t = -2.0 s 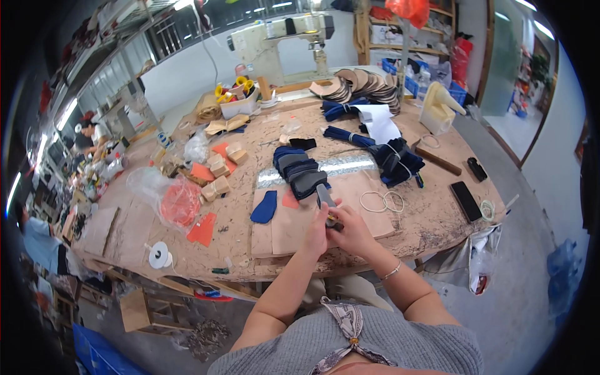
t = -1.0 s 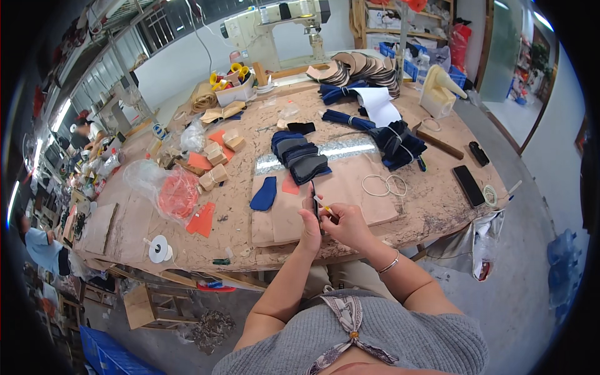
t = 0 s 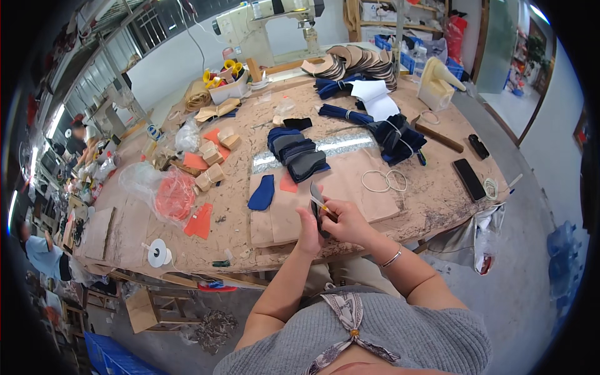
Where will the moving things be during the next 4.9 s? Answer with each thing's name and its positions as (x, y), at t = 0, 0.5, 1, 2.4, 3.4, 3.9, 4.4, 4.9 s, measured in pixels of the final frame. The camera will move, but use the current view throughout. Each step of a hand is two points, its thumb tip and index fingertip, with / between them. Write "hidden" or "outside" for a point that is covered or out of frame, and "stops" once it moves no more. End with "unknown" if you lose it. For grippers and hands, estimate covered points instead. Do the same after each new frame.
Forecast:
yellow and white marking pen: (324, 207) (418, 164) (404, 191) (323, 195) (278, 165) (284, 190) (366, 171) (313, 205)
stack of navy and grey fabric pieces: (318, 206) (303, 209) (349, 192) stops
stack of navy and grey fabric pieces: (307, 165) (307, 165) (301, 153) (292, 198) (234, 216) (256, 213) (266, 215) (293, 217)
left hand: (296, 207)/(320, 187) (312, 203)/(312, 190) (316, 171)/(307, 160) (303, 207)/(289, 188) (241, 220)/(240, 210) (267, 221)/(258, 211) (277, 219)/(274, 205) (310, 227)/(288, 207)
right hand: (325, 217)/(327, 216) (414, 176)/(416, 177) (402, 193)/(403, 190) (312, 198)/(310, 204) (264, 181)/(275, 168) (270, 198)/(272, 200) (351, 177)/(357, 167) (298, 214)/(301, 210)

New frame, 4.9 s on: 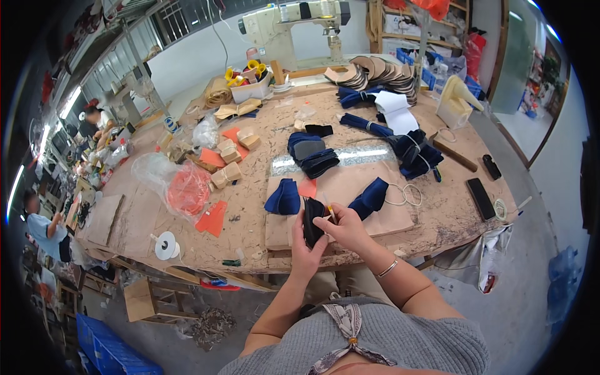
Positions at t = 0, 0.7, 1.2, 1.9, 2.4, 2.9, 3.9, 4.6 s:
yellow and white marking pen: (331, 212) (391, 183) (367, 208) (330, 199) (339, 205) (333, 210) hidden hidden
stack of navy and grey fabric pieces: (313, 222) (290, 193) (280, 191) stops
stack of navy and grey fabric pieces: (321, 163) (321, 163) (328, 159) (333, 191) (315, 212) (313, 218) (311, 211) (314, 224)
left hand: (326, 234)/(305, 212) (292, 199)/(277, 183) (318, 179)/(312, 158) (329, 207)/(318, 185) (330, 226)/(306, 196) (315, 228)/(308, 206) (328, 218)/(320, 205) (335, 233)/(323, 214)
right hand: (316, 220)/(319, 216) (380, 188)/(392, 174) (366, 213)/(372, 201) (322, 205)/(329, 187) (331, 204)/(325, 206) (329, 213)/(328, 208) (362, 180)/(370, 158) (336, 217)/(329, 206)

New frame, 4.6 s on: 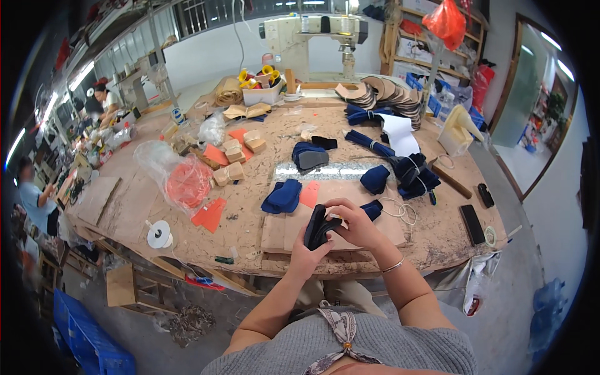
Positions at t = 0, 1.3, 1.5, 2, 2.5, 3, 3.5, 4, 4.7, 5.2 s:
yellow and white marking pen: hidden (319, 221) (348, 221) (381, 209) (370, 226) (368, 227) (362, 223) (368, 187) (339, 173) (347, 170)
stack of navy and grey fabric pieces: (370, 211) (370, 211) (370, 211) (370, 211) (370, 211) (370, 211) (366, 214) (373, 181) (374, 174) (374, 174)
stack of navy and grey fabric pieces: (318, 228) (301, 239) (335, 241) (326, 207) (283, 191) hidden hidden hidden hidden hidden
stack of navy and grey fabric pieces: (310, 157) (310, 157) (310, 157) (310, 157) (310, 157) (310, 159) (306, 157) (316, 158) (320, 169) (323, 168)
left hand: (331, 242)/(321, 223) (296, 237)/(309, 236) (325, 238)/(339, 243) (320, 219)/(320, 209) (286, 184)/(277, 168) (311, 168)/(302, 146) (308, 167)/(297, 143) (318, 159)/(310, 151) (333, 183)/(322, 164) (331, 185)/(320, 161)
right hand: (333, 227)/(329, 215) (306, 237)/(297, 217) (339, 240)/(332, 220) (369, 218)/(377, 208) (371, 230)/(375, 224) (372, 230)/(374, 226) (361, 234)/(363, 212) (376, 187)/(372, 181) (329, 172)/(327, 168) (333, 173)/(331, 170)

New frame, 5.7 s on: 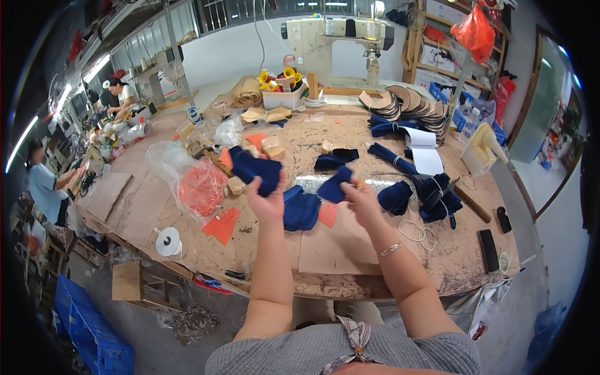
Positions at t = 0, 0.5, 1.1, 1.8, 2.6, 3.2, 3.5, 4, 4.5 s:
yellow and white marking pen: (356, 186) (356, 183) (368, 189) (369, 188) (370, 188) (353, 187) (363, 194) (363, 198) (370, 189)
stack of navy and grey fabric pieces: (256, 171) (330, 178) (348, 189) (345, 190) (279, 167) (333, 182) (348, 185) (349, 187) (261, 178)
left hand: (261, 180)/(259, 162) (330, 191)/(328, 175) (335, 187)/(345, 186) (339, 190)/(343, 189) (274, 176)/(278, 171) (330, 188)/(332, 181) (338, 196)/(347, 189) (348, 202)/(343, 184) (273, 184)/(274, 181)
right hand: (342, 183)/(342, 182) (341, 188)/(345, 178) (356, 194)/(355, 185) (401, 187)/(417, 173) (352, 190)/(354, 191) (342, 187)/(348, 176) (347, 201)/(358, 184) (351, 197)/(352, 194) (357, 188)/(357, 193)

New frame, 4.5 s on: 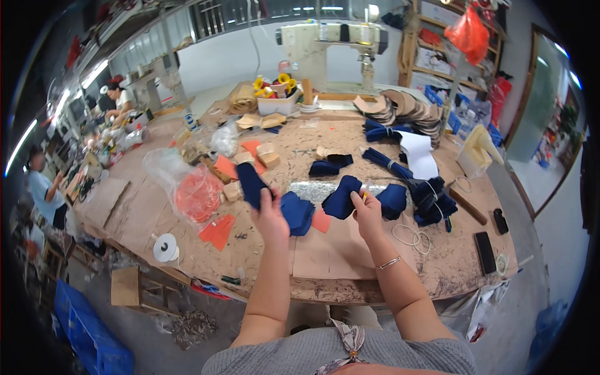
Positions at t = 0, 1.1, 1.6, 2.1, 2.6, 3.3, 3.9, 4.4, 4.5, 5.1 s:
yellow and white marking pen: (362, 194) (327, 225) (316, 227) (356, 194) (383, 215) (352, 226) (356, 216) (353, 217) (353, 217) (392, 203)
small bunch of navy fabric pieces: (323, 168) (323, 168) (325, 169) (334, 172) (375, 191) (341, 210) (347, 224) (346, 222) (348, 223) (330, 208)
dark fabric piece: (340, 159) (340, 159) (339, 161) (349, 152) (374, 170) hidden hidden hidden hidden hidden
left hand: (266, 191)/(267, 188) (370, 179)/(365, 162) (323, 177)/(324, 158) (334, 177)/(335, 167) (361, 175)/(363, 169) (330, 188)/(344, 191) (340, 205)/(350, 209) (341, 206)/(338, 203) (345, 208)/(346, 203) (313, 195)/(325, 192)
right hand: (349, 193)/(349, 198) (329, 229)/(328, 220) (324, 233)/(326, 224) (348, 192)/(350, 189) (378, 205)/(379, 209) (343, 224)/(344, 217) (348, 219)/(346, 223) (348, 225)/(350, 226) (349, 224)/(351, 226) (377, 217)/(377, 221)

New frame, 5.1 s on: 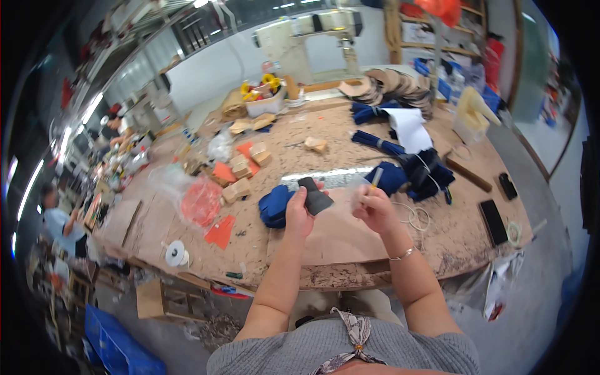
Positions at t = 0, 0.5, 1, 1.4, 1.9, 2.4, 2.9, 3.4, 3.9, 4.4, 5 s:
yellow and white marking pen: (374, 182) (374, 180) (429, 177) (394, 173) (352, 196) (351, 193) (344, 198) (348, 193) (390, 241) (378, 178) (352, 181)
stack of navy and grey fabric pieces: (387, 178) (387, 178) (387, 178) (375, 189) (380, 186) (380, 186) (380, 186) (380, 186) (380, 186) (361, 180) (326, 188)
left hand: (299, 186)/(311, 181) (321, 192)/(308, 172) (388, 179)/(383, 170) (357, 177)/(360, 171) (345, 199)/(340, 176) (346, 209)/(342, 187) (338, 208)/(332, 185) (339, 209)/(340, 195) (340, 173)/(339, 168) (364, 176)/(362, 178) (333, 190)/(337, 178)
right hand: (360, 199)/(362, 202) (363, 191)/(362, 192) (423, 164)/(419, 167) (391, 169)/(391, 171) (345, 197)/(347, 191) (348, 201)/(350, 199) (339, 207)/(342, 205) (346, 208)/(349, 206) (383, 242)/(385, 245) (364, 183)/(369, 180) (342, 191)/(338, 181)

